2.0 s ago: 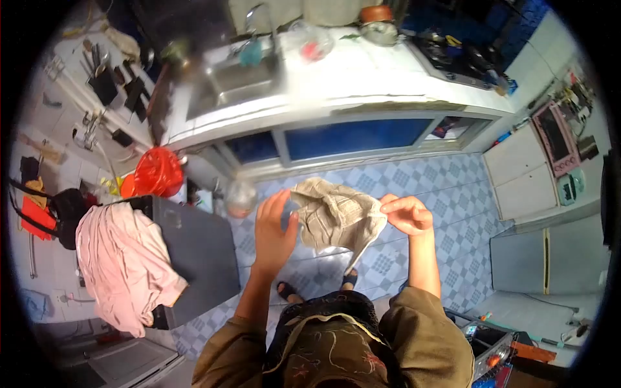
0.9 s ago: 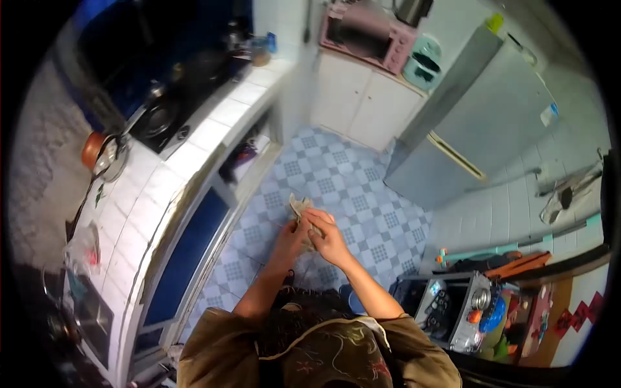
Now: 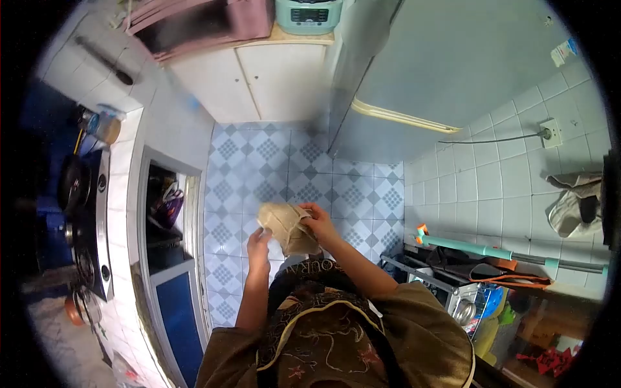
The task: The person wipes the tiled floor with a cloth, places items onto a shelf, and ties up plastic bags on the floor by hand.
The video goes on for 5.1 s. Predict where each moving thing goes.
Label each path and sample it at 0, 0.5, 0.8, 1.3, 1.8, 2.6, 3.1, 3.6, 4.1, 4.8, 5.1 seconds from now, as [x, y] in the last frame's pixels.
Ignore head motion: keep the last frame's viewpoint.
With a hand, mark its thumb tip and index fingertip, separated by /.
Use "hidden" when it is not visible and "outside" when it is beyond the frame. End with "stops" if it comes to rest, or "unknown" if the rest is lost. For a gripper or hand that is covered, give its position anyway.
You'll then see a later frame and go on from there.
beige cleaning cloth: [286, 226] [351, 196] [362, 203] [363, 187] [391, 198] [380, 203] [367, 196] [393, 250] [362, 176] [332, 163] [343, 163]
left hand: [267, 231]/[265, 227] [289, 200]/[286, 195] [308, 195]/[308, 192] [313, 182]/[315, 180] [326, 185]/[327, 184] [322, 189]/[323, 187] [321, 189]/[322, 186] [321, 190]/[323, 186] [320, 190]/[322, 185] [318, 191]/[319, 186] [314, 188]/[315, 183]
right hand: [301, 220]/[299, 206] [357, 195]/[356, 191] [366, 198]/[368, 198] [356, 193]/[362, 186] [389, 202]/[393, 198] [377, 209]/[380, 205] [365, 200]/[369, 196] [395, 244]/[396, 249] [369, 178]/[371, 172] [329, 166]/[332, 161] [344, 169]/[343, 163]

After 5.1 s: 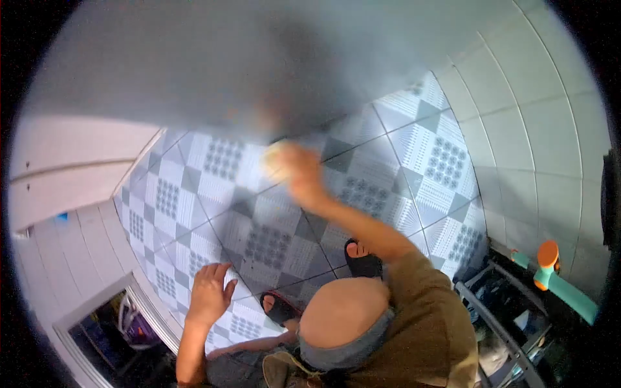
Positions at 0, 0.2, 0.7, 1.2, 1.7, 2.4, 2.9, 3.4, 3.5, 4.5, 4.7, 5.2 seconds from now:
beige cleaning cloth: [278, 160] [395, 141] [212, 209] [288, 150] [284, 165] [189, 170] [227, 155] [235, 90] [227, 73] [189, 157] [175, 224] [204, 194]
left hand: [233, 282]/[228, 265] [228, 285]/[222, 269] [211, 295]/[201, 278] [211, 299]/[202, 280] [205, 308]/[196, 291] [196, 295]/[190, 287] [192, 284]/[186, 277] [185, 257]/[178, 248] [183, 244]/[174, 232] [163, 293]/[150, 279] [186, 313]/[176, 305] [193, 322]/[177, 309]
right hand: [290, 172]/[276, 160] [397, 146]/[406, 135] [219, 215]/[210, 204] [289, 152]/[299, 137] [290, 171]/[283, 154] [192, 171]/[190, 164] [230, 159]/[228, 145] [216, 84]/[222, 75] [209, 70]/[216, 62] [194, 159]/[189, 148] [181, 222]/[170, 218] [208, 199]/[199, 189]

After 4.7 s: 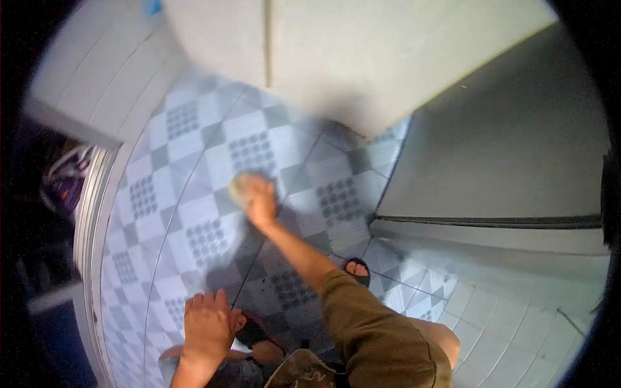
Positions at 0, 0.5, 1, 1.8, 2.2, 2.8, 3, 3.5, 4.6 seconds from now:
beige cleaning cloth: [243, 190] [295, 203] [310, 189] [313, 172] [209, 210] [267, 159] [316, 151] [255, 161] [250, 127]
left hand: [233, 318]/[221, 298] [254, 341]/[240, 315] [266, 346]/[258, 321] [221, 334]/[210, 311] [212, 322]/[204, 299] [177, 265]/[172, 247] [171, 252]/[168, 241] [145, 301]/[133, 286] [165, 291]/[153, 275]
right hand: [251, 196]/[246, 180] [291, 209]/[297, 196] [309, 194]/[313, 175] [313, 173]/[315, 157] [217, 217]/[206, 204] [272, 151]/[257, 145] [327, 155]/[311, 142] [259, 168]/[256, 148] [247, 137]/[245, 121]

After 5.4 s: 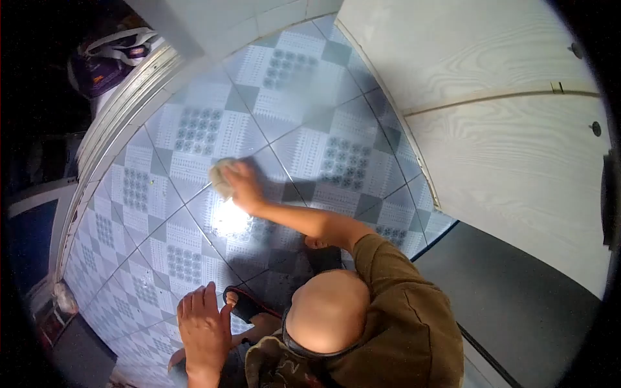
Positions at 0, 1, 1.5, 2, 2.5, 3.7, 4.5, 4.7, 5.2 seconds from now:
beige cleaning cloth: [224, 177] [268, 116] [215, 132] [332, 65] [317, 37] [203, 87] [148, 123] [233, 61] [118, 182]
left hand: [224, 307]/[210, 284] [226, 312]/[209, 286] [231, 291]/[219, 260] [277, 229]/[274, 207] [263, 228]/[258, 206] [260, 238]/[253, 218] [208, 302]/[191, 282] [199, 315]/[184, 297] [186, 340]/[164, 322]
right hand: [231, 187]/[221, 168] [272, 129]/[270, 107] [221, 139]/[214, 127] [325, 66]/[335, 60] [314, 44]/[319, 33] [209, 96]/[206, 86] [159, 121]/[151, 111] [236, 67]/[236, 55] [126, 179]/[119, 170]

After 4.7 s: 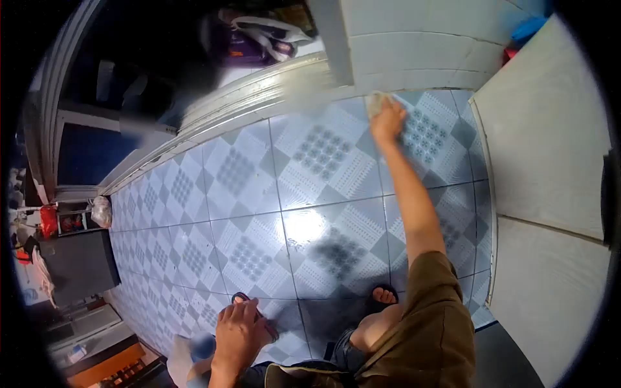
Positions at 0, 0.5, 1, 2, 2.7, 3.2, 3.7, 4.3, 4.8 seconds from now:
beige cleaning cloth: [377, 105] [223, 159] [396, 144] [388, 193] [357, 186] [246, 219] [253, 258] [275, 315] [256, 308]
left hand: [266, 320]/[261, 300] [233, 331]/[221, 307] [225, 333]/[216, 312] [218, 312]/[218, 296] [224, 330]/[224, 312] [226, 328]/[222, 308] [219, 358]/[207, 333] [236, 365]/[223, 346] [234, 363]/[228, 348]
right hand: [378, 112]/[382, 100] [232, 160]/[228, 148] [395, 151]/[402, 134] [384, 198]/[389, 183] [352, 192]/[357, 179] [262, 232]/[246, 219] [260, 258]/[250, 260] [276, 317]/[271, 316] [255, 305]/[252, 307]

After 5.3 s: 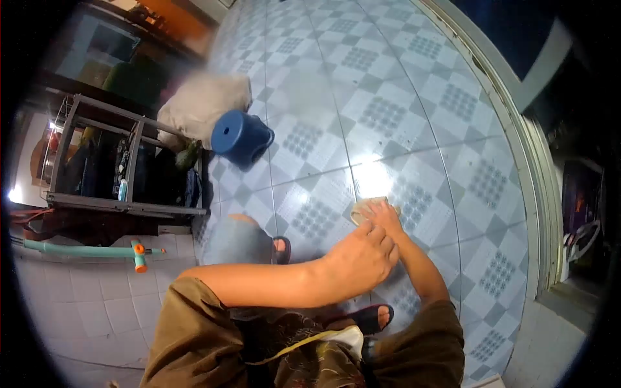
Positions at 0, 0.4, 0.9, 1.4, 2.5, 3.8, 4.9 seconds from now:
beige cleaning cloth: [367, 210] [363, 210] [337, 157] [305, 215] [279, 180] [214, 253] [261, 151]
blue plastic stool: [241, 139] [241, 139] [245, 138] [233, 158] [311, 278] hidden hidden
left hand: [373, 263]/[383, 243] [234, 144]/[229, 138] [233, 130]/[230, 133] [215, 153]/[210, 154] [284, 278]/[299, 267] [152, 253]/[148, 238] [156, 225]/[155, 214]
right hand: [374, 218]/[362, 210] [370, 218]/[358, 209] [346, 164]/[334, 154] [308, 217]/[302, 214] [284, 180]/[276, 180] [217, 250]/[213, 250] [264, 151]/[261, 141]

